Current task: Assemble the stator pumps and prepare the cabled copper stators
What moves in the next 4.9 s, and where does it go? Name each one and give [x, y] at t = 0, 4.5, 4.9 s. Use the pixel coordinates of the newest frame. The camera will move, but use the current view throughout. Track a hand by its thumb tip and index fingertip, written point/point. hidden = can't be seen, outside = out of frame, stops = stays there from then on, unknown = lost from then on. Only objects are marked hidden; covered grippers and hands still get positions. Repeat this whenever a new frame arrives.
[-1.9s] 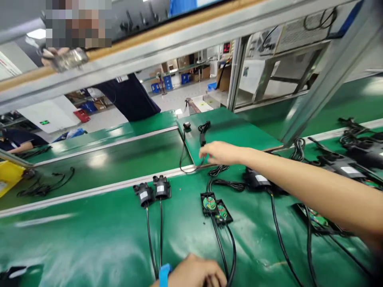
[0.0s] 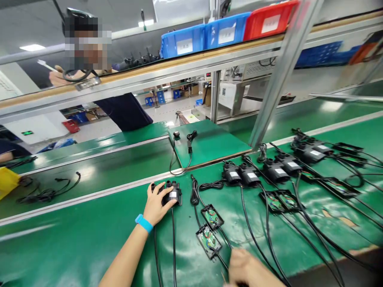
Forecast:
black pump with cabled circuit board: [157, 194] [200, 182] [200, 182]
black pump with cabled circuit board: [173, 194] [214, 177] [214, 177]
copper stator with black cable: [177, 136] [193, 174] [172, 185]
right hand: [220, 279]/[233, 286] [182, 178]/[180, 161] [153, 199]/[153, 172]

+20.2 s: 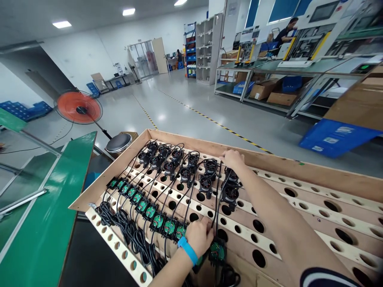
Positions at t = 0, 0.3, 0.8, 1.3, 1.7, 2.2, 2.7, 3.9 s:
green circuit board wired to pump: [217, 252] [217, 250] [217, 250] [211, 248] [212, 240] [210, 244] [209, 247] [211, 251]
right hand: [219, 152]/[222, 153] [239, 150]/[240, 151] [222, 156]/[222, 157] [217, 169]/[218, 162] outside outside [218, 275]/[211, 267] [209, 272]/[204, 268]

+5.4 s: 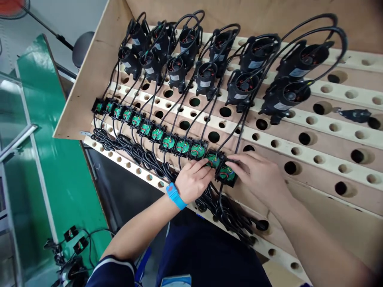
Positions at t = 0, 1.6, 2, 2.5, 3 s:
left hand: [210, 176]/[216, 171] outside outside [78, 260]/[83, 253] [70, 245]/[73, 243]
right hand: [229, 160]/[228, 159] [91, 276]/[96, 265] [83, 258]/[86, 257] [74, 251]/[78, 248] [75, 243]/[80, 241]

